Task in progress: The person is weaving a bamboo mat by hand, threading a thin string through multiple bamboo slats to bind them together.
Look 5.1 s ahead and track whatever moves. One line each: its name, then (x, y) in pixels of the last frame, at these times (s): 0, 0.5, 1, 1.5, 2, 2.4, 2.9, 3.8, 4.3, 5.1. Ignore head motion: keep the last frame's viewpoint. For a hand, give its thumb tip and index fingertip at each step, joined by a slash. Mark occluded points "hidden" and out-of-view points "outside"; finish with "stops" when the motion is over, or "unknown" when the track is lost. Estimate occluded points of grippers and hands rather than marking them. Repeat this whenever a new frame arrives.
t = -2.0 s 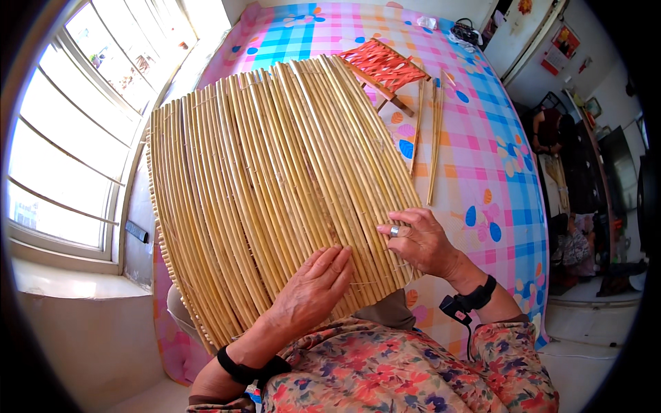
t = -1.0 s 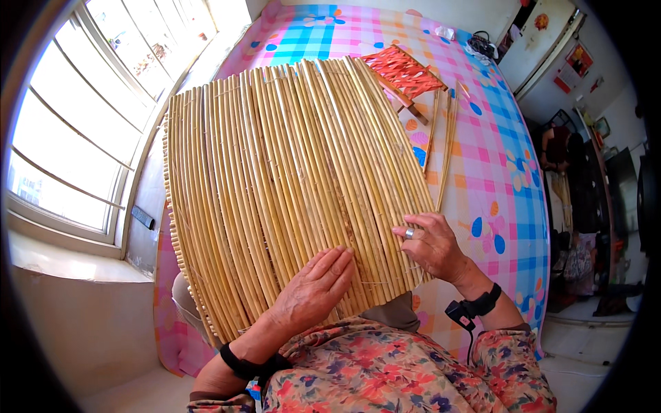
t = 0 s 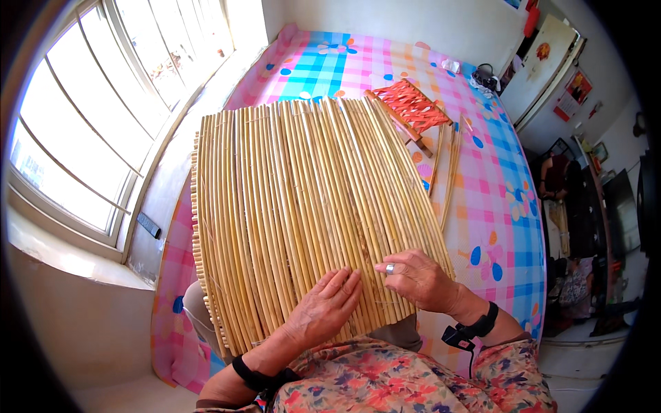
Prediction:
bamboo slat mat: (312, 217) (311, 216) (311, 213) (310, 212) (309, 212) (311, 215) (308, 213) (312, 212) (308, 214) (297, 223)
white binding string: (390, 301) (388, 302) (384, 305) (383, 305) (384, 303) (387, 303) (381, 302) (381, 315) (464, 312) (513, 297)
left hand: (348, 308)/(359, 281) (347, 310)/(359, 284) (343, 309)/(354, 287) (335, 308)/(347, 287) (332, 304)/(347, 282) (334, 303)/(348, 281) (329, 301)/(338, 279) (333, 300)/(343, 277) (336, 297)/(343, 274) (323, 290)/(329, 269)
right hand: (392, 286)/(392, 281) (377, 287)/(372, 280) (377, 288)/(371, 281) (377, 289)/(370, 281) (376, 289)/(370, 280) (370, 284)/(367, 279) (367, 286)/(364, 280) (392, 302)/(383, 305) (598, 256)/(596, 266) unknown

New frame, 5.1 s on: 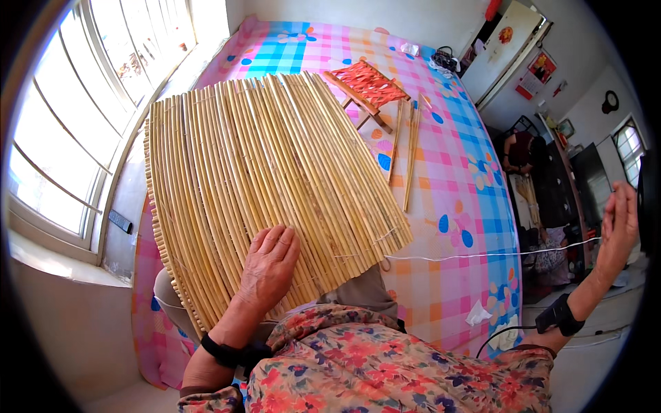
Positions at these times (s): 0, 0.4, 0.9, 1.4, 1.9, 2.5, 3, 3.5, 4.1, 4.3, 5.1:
bamboo slat mat: (260, 192) (258, 194) (266, 190) (264, 186) (266, 188) (273, 186) (263, 195) stops
white binding string: (485, 254) (485, 243) (420, 304) (392, 233) (390, 234) (391, 238) (391, 237) (390, 233) stops
metal sewing needle: hidden hidden hidden (295, 220) (295, 227) (304, 228) (310, 233) stops
left hand: (291, 258)/(295, 235) (289, 257)/(293, 235) (292, 260)/(297, 238) (295, 267)/(300, 245) (293, 266)/(297, 246) (172, 247)/(164, 234) (165, 258)/(160, 250) (203, 283)/(189, 262) (298, 296)/(298, 272) (299, 296)/(299, 273) (288, 293)/(292, 266)
right hand: (616, 194)/(613, 187) (618, 183)/(619, 176) (521, 168)/(517, 157) (298, 222)/(305, 217) (299, 230)/(303, 223) (307, 232)/(310, 228) (315, 239)/(316, 235) stops

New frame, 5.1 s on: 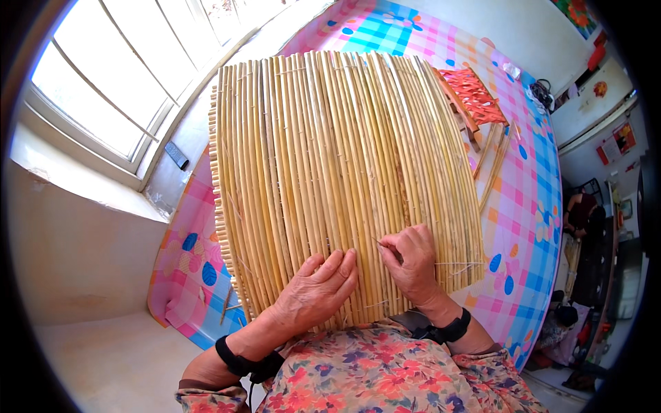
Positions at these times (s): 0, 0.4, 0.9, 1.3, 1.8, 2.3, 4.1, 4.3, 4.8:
left hand: (336, 290)/(351, 266) (327, 290)/(341, 265) (320, 284)/(332, 261) (320, 284)/(332, 261) unknown

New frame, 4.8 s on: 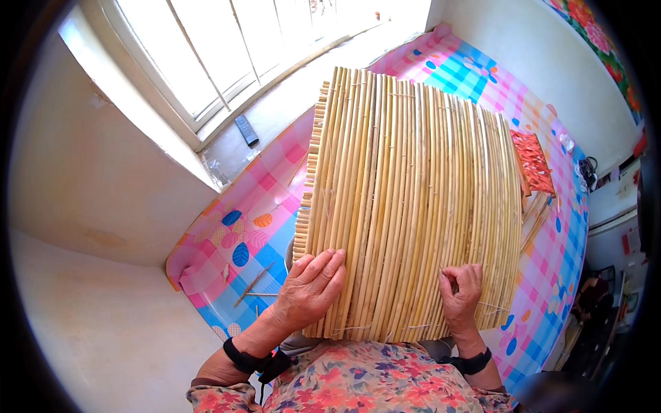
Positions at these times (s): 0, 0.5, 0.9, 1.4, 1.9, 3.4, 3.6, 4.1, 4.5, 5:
left hand: (332, 281)/(341, 267) (324, 280)/(331, 270) (325, 280)/(328, 270) (317, 278)/(320, 267) (308, 271)/(314, 261) (303, 245)/(314, 227) (302, 244)/(314, 228) (305, 249)/(322, 235) (304, 250)/(322, 236) (314, 259)/(335, 243)

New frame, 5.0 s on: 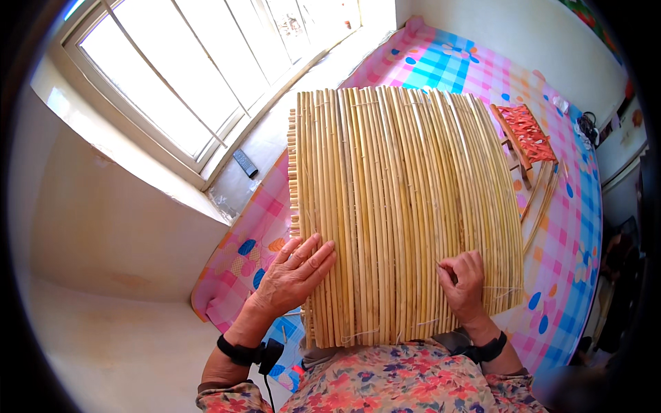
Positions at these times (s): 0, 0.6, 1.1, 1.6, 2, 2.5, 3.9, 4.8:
metal sewing needle: (438, 263) (436, 264) (435, 265) (435, 266) (433, 267) (431, 266) (426, 266) (422, 265)
left hand: (316, 273)/(332, 255) (322, 272)/(340, 253) (329, 266)/(351, 245) (334, 266)/(358, 247) (338, 264)/(360, 243) (347, 265)/(370, 242) (365, 263)/(389, 241) (374, 256)/(402, 235)
right hand: (443, 269)/(446, 267) (442, 269)/(443, 267) (440, 270)/(443, 268) (439, 271)/(442, 269) (437, 271)/(440, 269) (435, 271)/(439, 268) (430, 272)/(434, 269) (426, 271)/(431, 268)

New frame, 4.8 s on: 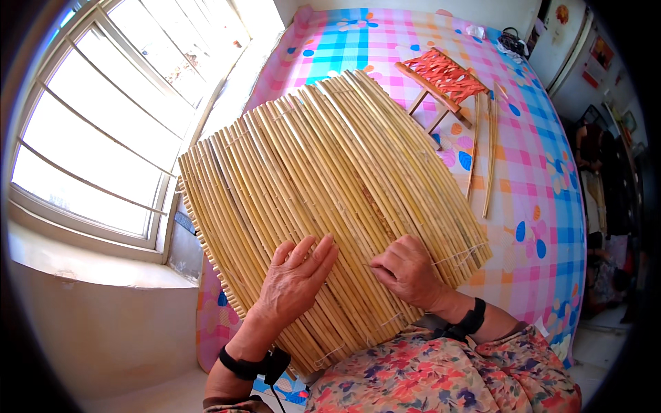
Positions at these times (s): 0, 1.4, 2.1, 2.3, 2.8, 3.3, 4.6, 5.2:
white binding string: (461, 254) (460, 254) (438, 283) (471, 257) (468, 257) (472, 252) (438, 273) (438, 272)
metal sewing needle: (369, 265) (370, 263) (449, 243) hidden hidden hidden hidden hidden
left hand: (315, 276)/(332, 247) (347, 274)/(354, 248) stops
right hand: (376, 269)/(378, 265) (375, 269)/(377, 264) (445, 256)/(445, 245) (408, 304)/(405, 294) (386, 288)/(384, 284) (388, 274)/(386, 270) (430, 167)/(430, 157) (426, 165)/(432, 160)

